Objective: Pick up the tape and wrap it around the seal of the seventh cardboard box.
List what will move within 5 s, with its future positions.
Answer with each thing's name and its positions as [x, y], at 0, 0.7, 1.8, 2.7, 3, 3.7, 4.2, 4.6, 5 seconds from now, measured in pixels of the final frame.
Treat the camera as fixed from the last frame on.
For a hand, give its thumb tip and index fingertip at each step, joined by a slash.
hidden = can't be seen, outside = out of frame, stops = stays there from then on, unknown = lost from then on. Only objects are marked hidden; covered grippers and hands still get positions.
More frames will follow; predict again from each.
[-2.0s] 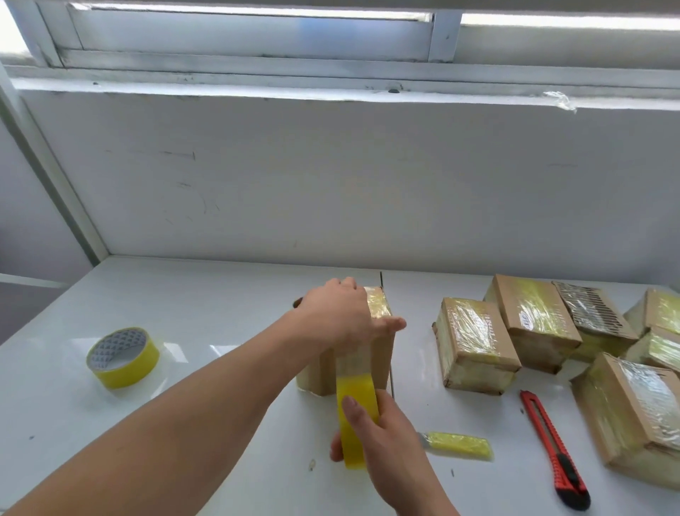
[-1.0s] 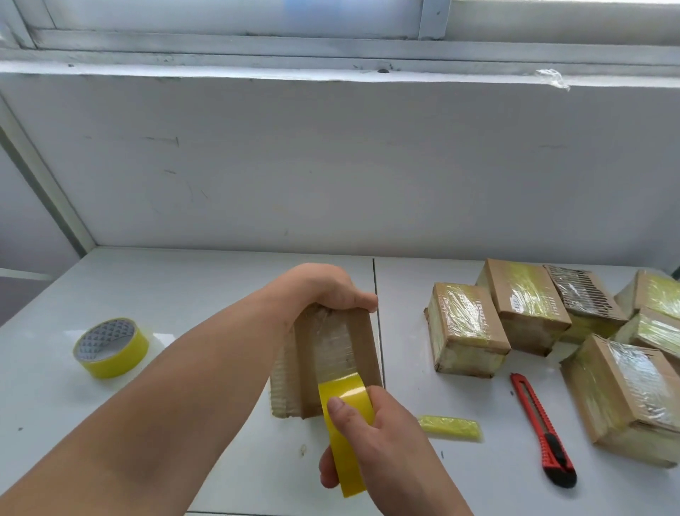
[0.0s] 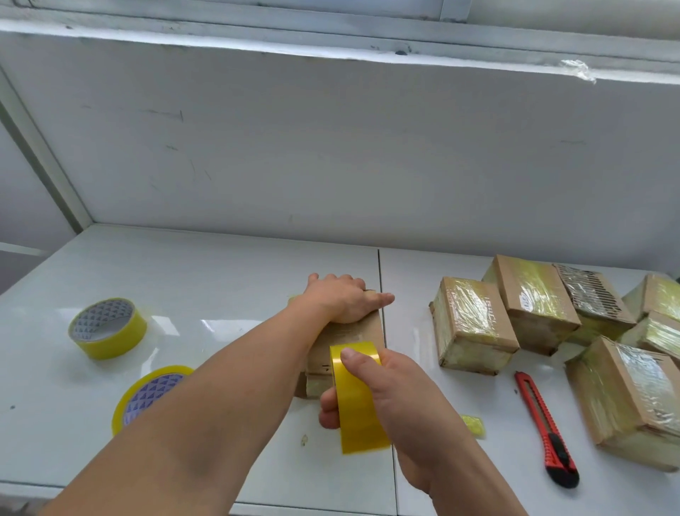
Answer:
yellow tape roll: [359, 398] [351, 467] [365, 454] [365, 448] [368, 451] [370, 455] [352, 461] [331, 483] [323, 467]
blade with yellow taped handle: [471, 427] [471, 427] [471, 427] [439, 416] [436, 415] [390, 421] [459, 512] stops
left hand: [390, 293]/[360, 294] [378, 286]/[356, 290] [386, 307]/[353, 273] [362, 394]/[362, 399] [364, 387]/[360, 387] [362, 391]/[371, 396] [354, 395]/[363, 401] [332, 405]/[343, 416] [320, 389]/[330, 394]
right hand: [344, 348]/[340, 361] [341, 415]/[342, 444] [355, 386]/[356, 402] [439, 415]/[430, 404] [432, 396]/[431, 406] [388, 380]/[373, 373] [345, 354]/[344, 333] [338, 361]/[343, 341] [345, 354]/[348, 331]

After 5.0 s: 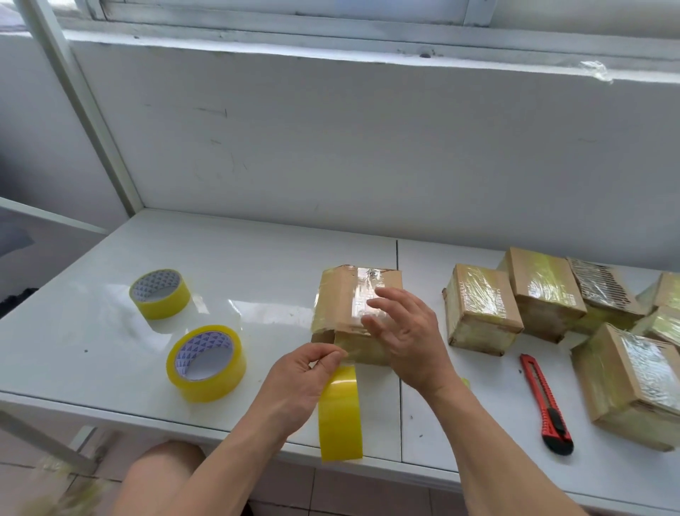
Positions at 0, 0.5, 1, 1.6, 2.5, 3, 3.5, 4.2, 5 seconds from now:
small cardboard box: [354, 311] [358, 308] [358, 308] [358, 308] [356, 311] [359, 316] [365, 317] [373, 321] [372, 320]
yellow tape roll: [339, 413] [347, 410] [356, 413] [357, 414] [270, 395] stops
left hand: [339, 347]/[347, 352] [345, 354]/[356, 343] [349, 361]/[357, 333] [353, 357]/[359, 358] [345, 341]/[323, 322] [334, 292]/[338, 288] [336, 261]/[345, 271] [353, 263]/[358, 279] [370, 264]/[368, 271]
right hand: [362, 319]/[365, 304] [349, 362]/[359, 340] [363, 350]/[369, 344] [359, 357]/[359, 354] [400, 276]/[398, 278] [371, 256]/[388, 261] [385, 265]/[399, 280] [402, 293]/[374, 306] [382, 321]/[393, 308]

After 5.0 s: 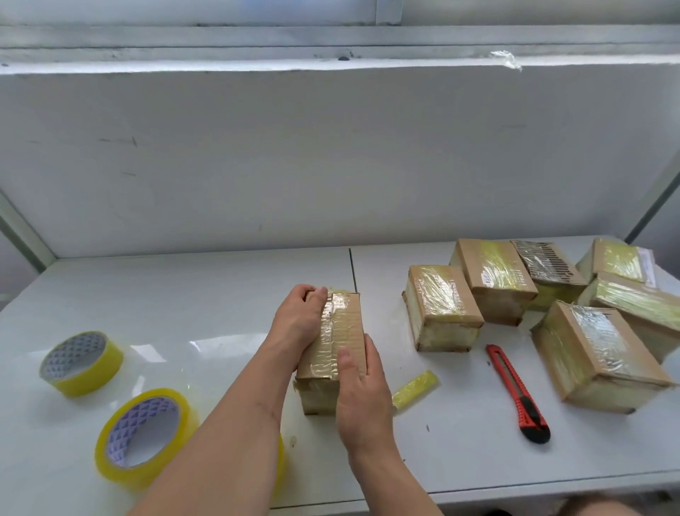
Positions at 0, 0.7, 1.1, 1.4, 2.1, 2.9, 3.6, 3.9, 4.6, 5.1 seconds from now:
small cardboard box: [330, 349] [329, 357] [322, 373] [322, 373] [322, 373] [322, 373] [320, 352] [320, 355] [315, 364] [324, 355]
yellow tape roll: [274, 463] [274, 463] [274, 463] [234, 478] [332, 368] [344, 361] [335, 333] [332, 332] [334, 358] [339, 431]
left hand: [321, 283]/[321, 290] [305, 295]/[313, 307] [249, 387]/[264, 367] [251, 424]/[261, 418] [290, 282]/[321, 282] [316, 260]/[317, 272] [328, 274]/[323, 286] [315, 299]/[317, 305] [361, 285]/[345, 306] [359, 281]/[337, 296]
right hand: [342, 346]/[353, 327] [339, 336]/[354, 327] [357, 325]/[371, 304] [351, 347]/[364, 317] [335, 347]/[327, 361] [321, 317]/[330, 331] [315, 288]/[321, 312] [314, 286]/[320, 309] [324, 321]/[324, 336] [327, 366]/[323, 388]

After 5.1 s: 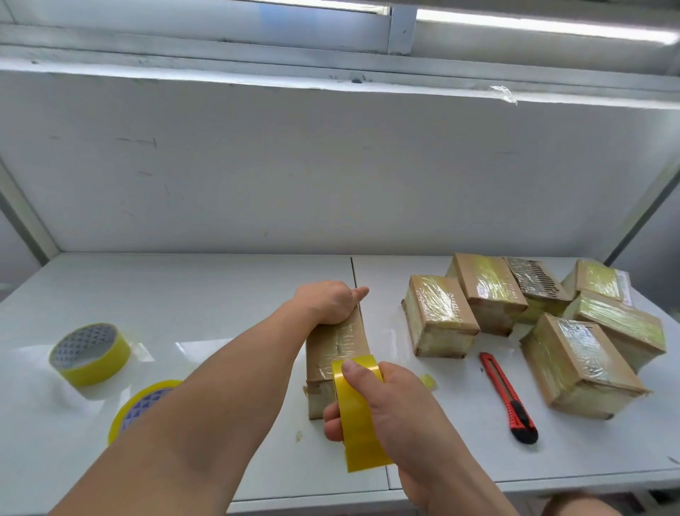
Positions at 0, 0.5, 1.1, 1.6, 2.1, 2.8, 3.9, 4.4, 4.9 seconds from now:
small cardboard box: [336, 351] [339, 353] [339, 353] [344, 367] [347, 354] [349, 358] [350, 309] [351, 296] [345, 297]
yellow tape roll: [361, 413] [355, 432] [359, 431] [353, 450] [346, 449] [350, 423] [347, 387] [342, 364] [342, 378]
left hand: [365, 286]/[342, 300] [365, 287]/[345, 283] [367, 285]/[348, 289] [391, 324]/[346, 309] [396, 383]/[356, 313] [383, 344]/[355, 334] [383, 260]/[334, 259] [370, 291]/[343, 264] [372, 299]/[354, 260]
right hand: [345, 358]/[341, 378] [345, 380]/[341, 399] [349, 373]/[340, 395] [345, 410]/[341, 427] [339, 411]/[335, 419] [340, 407]/[342, 407] [338, 364]/[335, 370] [331, 351]/[330, 353] [333, 358]/[333, 362]

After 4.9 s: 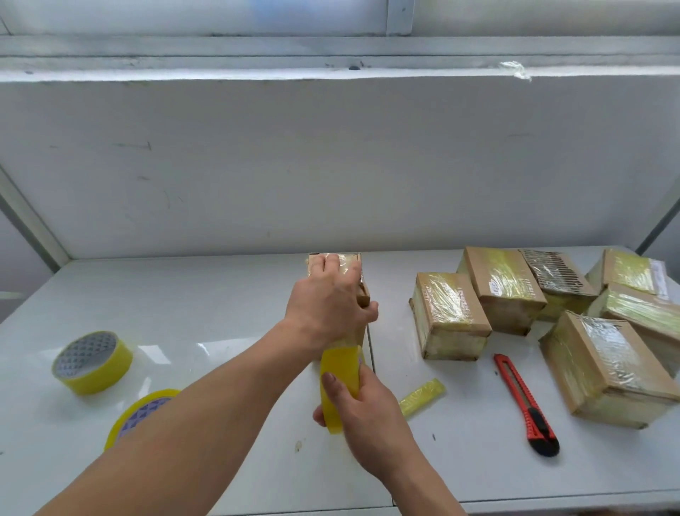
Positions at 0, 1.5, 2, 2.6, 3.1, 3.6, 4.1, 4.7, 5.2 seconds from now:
small cardboard box: [336, 303] [331, 361] [333, 367] [324, 355] [325, 372] [325, 355] [326, 344] [325, 339] [322, 359]
yellow tape roll: [340, 387] [341, 463] [340, 467] [341, 468] [344, 503] [338, 457] [334, 421] [336, 440] [339, 437]
left hand: [373, 301]/[353, 260] [345, 284]/[322, 298] [354, 313]/[326, 312] [375, 378]/[342, 315] [370, 344]/[343, 349] [375, 294]/[333, 321] [362, 295]/[329, 288] [364, 337]/[348, 285] [355, 313]/[336, 308]
right hand: [328, 367]/[331, 370] [329, 409]/[333, 438] [327, 412]/[331, 437] [318, 441]/[324, 445] [326, 446]/[329, 474] [324, 405]/[326, 428] [320, 402]/[319, 405] [321, 408]/[319, 416] [330, 387]/[328, 408]

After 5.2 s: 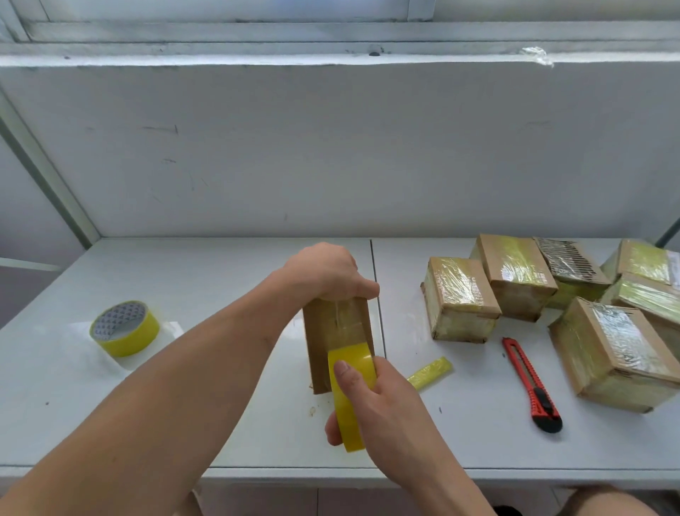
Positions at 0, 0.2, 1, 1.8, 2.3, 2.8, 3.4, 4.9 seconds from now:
small cardboard box: [337, 332] [335, 324] [334, 314] [336, 319] [338, 322] [341, 325] [337, 316] [336, 309]
yellow tape roll: [353, 396] [355, 398] [346, 388] [341, 390] [354, 402] [356, 424] [346, 405] [355, 406]
blade with yellow taped handle: [427, 376] [427, 376] [427, 376] [427, 376] [427, 376] [427, 376] [427, 376] [411, 383]
left hand: [369, 289]/[351, 285] [367, 283]/[344, 286] [367, 251]/[335, 265] [357, 266]/[328, 263] [356, 265]/[333, 265] [382, 292]/[331, 264] [362, 285]/[338, 260] [344, 349]/[350, 352]
right hand: [346, 351]/[343, 371] [348, 347]/[348, 371] [332, 337]/[334, 357] [328, 346]/[329, 367] [349, 349]/[346, 376] [351, 374]/[349, 399] [345, 361]/[339, 381] [425, 386]/[412, 368]

